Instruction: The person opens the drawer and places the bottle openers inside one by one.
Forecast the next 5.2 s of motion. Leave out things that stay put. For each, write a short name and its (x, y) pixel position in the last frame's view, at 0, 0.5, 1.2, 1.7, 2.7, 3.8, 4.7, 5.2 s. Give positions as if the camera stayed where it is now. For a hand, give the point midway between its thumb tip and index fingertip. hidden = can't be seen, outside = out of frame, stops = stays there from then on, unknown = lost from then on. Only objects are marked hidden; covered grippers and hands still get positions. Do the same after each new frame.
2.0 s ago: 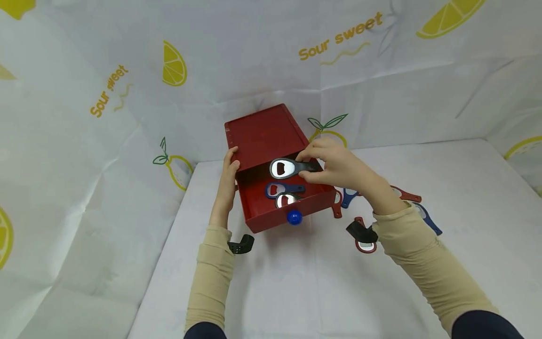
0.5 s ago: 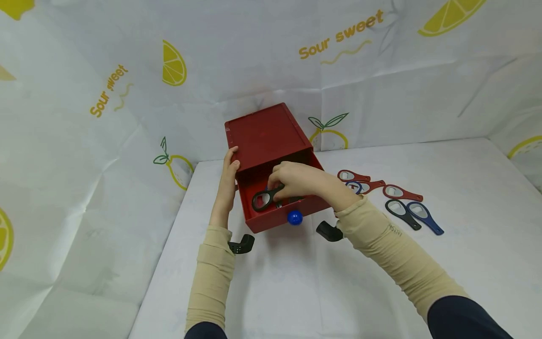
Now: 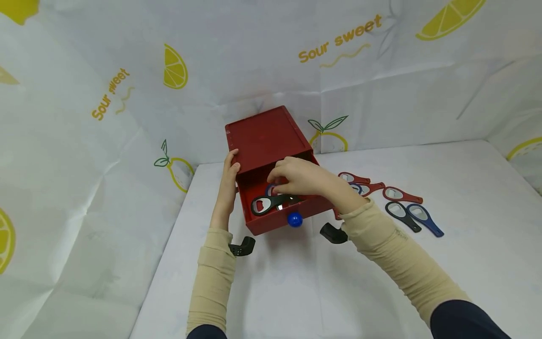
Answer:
red bottle opener: (364, 242) (364, 242) (364, 242) (364, 242) (364, 235) (364, 234) (363, 185) (331, 172)
right hand: (278, 188) (296, 174) (349, 165) (367, 186) (368, 236) (375, 240) (377, 194) (343, 180)

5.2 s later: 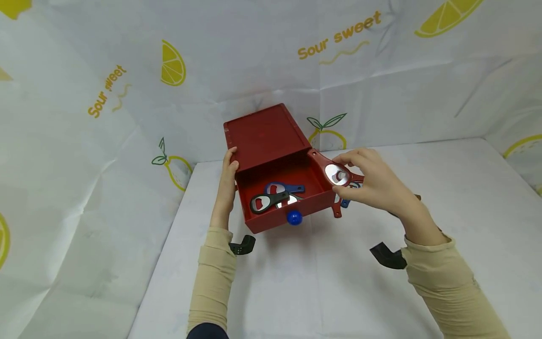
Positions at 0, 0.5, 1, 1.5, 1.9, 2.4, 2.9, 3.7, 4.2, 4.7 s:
red bottle opener: (331, 169) (307, 169) (302, 173) (302, 180) stops
right hand: (342, 177) (319, 173) (312, 177) (312, 181) (310, 183) (311, 175) (316, 176) (307, 220) (303, 224) (301, 218)

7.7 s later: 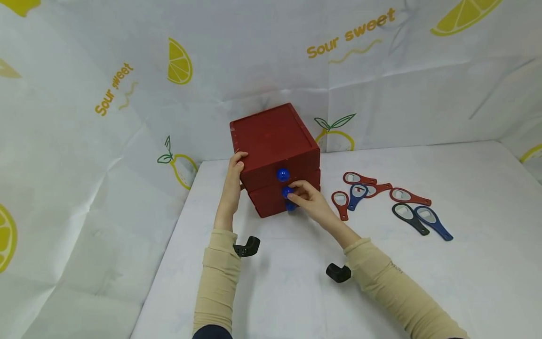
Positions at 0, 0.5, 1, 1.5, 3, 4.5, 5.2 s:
red drawer with blue knob: (280, 193) (280, 193) (284, 196) (288, 199) (296, 211) stops
right hand: (296, 191) (296, 192) (298, 200) (302, 212) (311, 236) (374, 217) (415, 218)

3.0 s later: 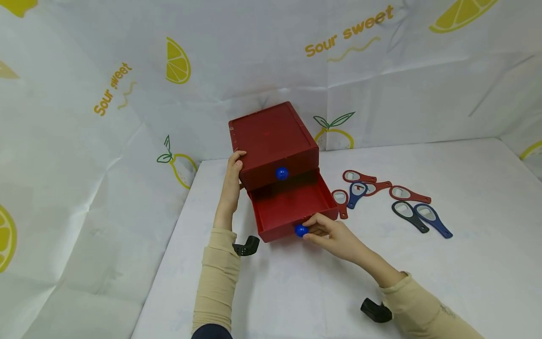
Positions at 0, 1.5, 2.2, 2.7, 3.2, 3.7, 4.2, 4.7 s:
black bottle opener: (409, 215) (409, 215) (409, 215) (408, 214) (407, 214) (404, 210) (395, 200) (368, 188)
right hand: (310, 235) (373, 216) (415, 216) (422, 223) (423, 225) (420, 218) (411, 208) (386, 195)

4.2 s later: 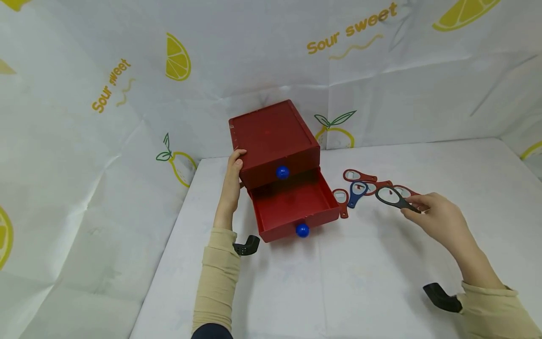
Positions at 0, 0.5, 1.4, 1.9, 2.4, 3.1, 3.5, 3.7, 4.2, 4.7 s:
black bottle opener: (397, 200) (370, 187) (300, 191) (288, 201) (282, 206) (279, 211) stops
right hand: (412, 208) (387, 195) (315, 196) (300, 203) (294, 208) (289, 209) (289, 206) (290, 203) (306, 194) (343, 184)

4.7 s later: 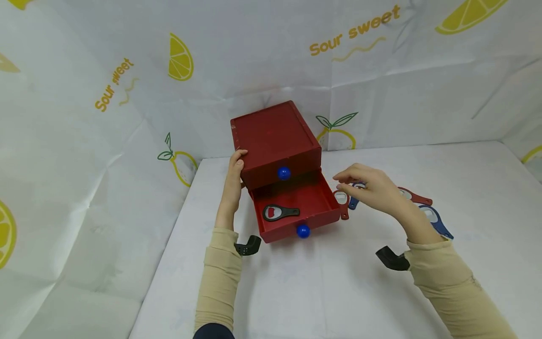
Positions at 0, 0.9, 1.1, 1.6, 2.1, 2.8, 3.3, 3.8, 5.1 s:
blue bottle opener: (434, 219) (434, 219) (434, 219) (434, 219) (433, 220) (432, 219) (429, 219) (416, 205) (312, 190)
right hand: (345, 185) (419, 195) (425, 203) (437, 213) (444, 220) (446, 224) (443, 224) (428, 211) (322, 192)

